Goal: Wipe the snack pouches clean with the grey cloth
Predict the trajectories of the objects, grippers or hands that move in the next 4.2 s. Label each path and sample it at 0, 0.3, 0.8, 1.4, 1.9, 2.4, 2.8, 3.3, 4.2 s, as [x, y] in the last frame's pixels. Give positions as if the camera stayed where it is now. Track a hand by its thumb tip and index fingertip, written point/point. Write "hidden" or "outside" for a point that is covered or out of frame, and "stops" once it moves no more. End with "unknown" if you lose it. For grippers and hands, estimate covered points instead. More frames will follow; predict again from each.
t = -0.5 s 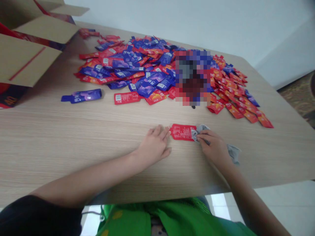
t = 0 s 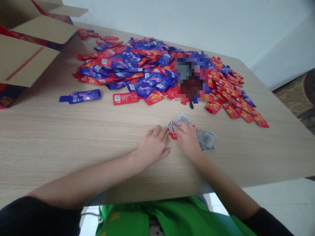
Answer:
grey cloth: [196, 134] [216, 140] [201, 135] [192, 136] [212, 136] [208, 135] [194, 132] [213, 138] [219, 134]
red snack pouch: [177, 132] [182, 132] [179, 131] [181, 128] [182, 129] [181, 130] [179, 131] [182, 129] [181, 126]
left hand: [169, 148]/[168, 133] [170, 149]/[169, 133] [170, 149]/[169, 132] [169, 149]/[167, 134] [169, 149]/[169, 133] [169, 147]/[169, 132] [170, 147]/[169, 132] [169, 147]/[169, 132] [178, 130]/[171, 120]
right hand: [177, 132]/[171, 127] [201, 132]/[196, 126] [182, 134]/[177, 129] [177, 134]/[172, 131] [198, 129]/[194, 127] [192, 128]/[187, 127] [183, 130]/[178, 128] [197, 129]/[192, 128] [201, 126]/[200, 123]

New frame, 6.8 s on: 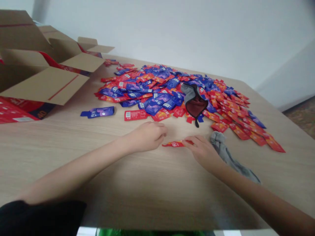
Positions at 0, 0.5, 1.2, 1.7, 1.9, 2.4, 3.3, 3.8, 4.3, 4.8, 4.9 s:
grey cloth: [229, 157] [221, 149] [192, 155] [208, 152] [201, 153] [198, 150] [211, 153] [205, 155] [214, 166] [201, 156] [207, 157]
red snack pouch: [175, 144] [182, 149] [181, 148] [193, 148] [188, 148] [181, 149] [185, 147] [183, 147] [186, 148] [184, 147] [183, 147]
left hand: [162, 136]/[163, 140] [169, 164]/[173, 149] [175, 177]/[175, 158] [173, 173]/[176, 154] [178, 173]/[183, 154] [177, 171]/[178, 155] [176, 170]/[177, 151] [173, 169]/[177, 152] [176, 171]/[175, 149] stops
right hand: [191, 147]/[181, 143] [212, 148]/[213, 136] [175, 152]/[167, 146] [195, 145]/[190, 139] [187, 148]/[180, 141] [186, 146]/[180, 139] [206, 137]/[202, 127] [190, 147]/[186, 144] [205, 148]/[202, 147] [184, 151]/[180, 149] [192, 151]/[188, 148]

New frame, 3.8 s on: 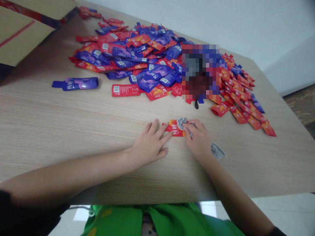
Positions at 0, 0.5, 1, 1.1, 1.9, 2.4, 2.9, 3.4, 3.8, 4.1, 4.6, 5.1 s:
grey cloth: [201, 137] [207, 147] [197, 138] [203, 139] [196, 135] [206, 142] [201, 149] [214, 143] [211, 145] [210, 146] [211, 144] [202, 137]
red snack pouch: [179, 128] [182, 130] [180, 129] [179, 129] [181, 130] [183, 128] [177, 124] [180, 132] [179, 132] [180, 130] [169, 129] [171, 127]
left hand: [166, 150]/[172, 133] [169, 151]/[170, 130] [168, 150]/[168, 129] [168, 150]/[168, 129] [168, 151]/[169, 130] [169, 151]/[170, 129] [169, 145]/[171, 128] [171, 146]/[180, 135] [172, 153]/[177, 139] [172, 146]/[178, 136] [164, 121]/[165, 119] [168, 136]/[175, 127]
right hand: [186, 129]/[182, 125] [202, 130]/[198, 129] [179, 133]/[175, 130] [188, 132]/[184, 130] [189, 128]/[184, 125] [198, 131]/[194, 129] [188, 137]/[185, 128] [203, 127]/[200, 118] [196, 131]/[192, 129] [193, 131]/[189, 128] [203, 126]/[199, 124] [180, 128]/[177, 124]

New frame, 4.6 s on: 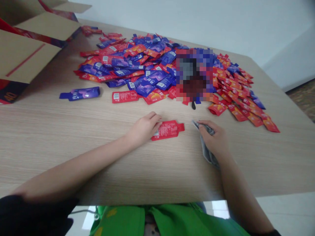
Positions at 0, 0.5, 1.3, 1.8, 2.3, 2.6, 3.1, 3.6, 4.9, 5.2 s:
grey cloth: [208, 143] [199, 137] [201, 138] [204, 139] [204, 133] [182, 130] [204, 131] [195, 132] [197, 134] [200, 141]
red snack pouch: [166, 130] [169, 129] [165, 139] [174, 129] [178, 129] [179, 128] [177, 128] [177, 131] stops
left hand: [161, 123]/[162, 121] [167, 138]/[173, 129] [168, 130]/[169, 123] [164, 139]/[162, 128] [167, 148]/[170, 137] [166, 149]/[167, 137] [161, 144]/[166, 136] [161, 144]/[167, 136] [161, 142]/[167, 135] [160, 141]/[167, 135]
right hand: [199, 126]/[196, 124] [178, 129]/[175, 126] [187, 125]/[184, 122] [192, 124]/[189, 122] [202, 116]/[199, 111] [166, 128]/[160, 122] [193, 123]/[190, 114] [179, 126]/[176, 128] [188, 131]/[184, 128] [183, 135]/[179, 135]

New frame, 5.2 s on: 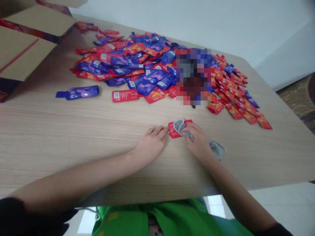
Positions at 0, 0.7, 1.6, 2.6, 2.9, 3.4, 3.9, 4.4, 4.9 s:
grey cloth: [201, 138] [190, 132] [194, 132] [202, 136] [196, 132] [210, 139] [207, 142] [203, 144] [211, 136]
left hand: [162, 140]/[168, 134] [163, 139]/[168, 133] [162, 140]/[168, 133] [162, 140]/[167, 134] [162, 140]/[167, 134] [162, 141]/[166, 134] [161, 144]/[166, 134] [160, 143]/[167, 135] [166, 133]/[165, 121]
right hand: [184, 133]/[180, 133] [172, 127]/[166, 124] [176, 126]/[171, 125] [192, 121]/[189, 121] [187, 120]/[183, 119] [198, 124]/[195, 123] [192, 129]/[188, 128] [182, 136]/[174, 136] [197, 127]/[193, 121]

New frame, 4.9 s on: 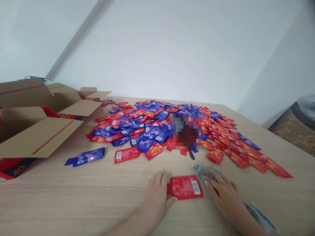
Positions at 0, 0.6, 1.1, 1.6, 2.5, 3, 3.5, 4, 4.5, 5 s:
grey cloth: [229, 195] [219, 186] [208, 180] stops
red snack pouch: [185, 187] [187, 183] [168, 142] [148, 112] hidden hidden hidden hidden hidden hidden
grey and brown cloth: [186, 133] [186, 133] [186, 133] [186, 133] [202, 128] [236, 125] [254, 125] [258, 129] stops
purple snack pouch: [249, 142] [249, 142] [249, 142] [249, 142] [249, 142] [249, 142] [249, 142] [246, 137] [212, 149] [170, 186]
left hand: [173, 198]/[170, 180] [180, 201]/[175, 175] [159, 147]/[162, 148] [140, 110]/[139, 110] [195, 136]/[189, 121] [205, 135]/[203, 133] [192, 135]/[192, 135] [194, 137]/[196, 137] [177, 144]/[180, 144] [156, 201]/[162, 190]
right hand: [206, 184]/[201, 176] [195, 189]/[188, 171] [174, 143]/[171, 141] [158, 114]/[159, 107] [199, 122]/[197, 120] [239, 118]/[235, 112] [251, 124]/[252, 120] [245, 142]/[252, 145] [211, 150]/[203, 141] [174, 184]/[165, 177]

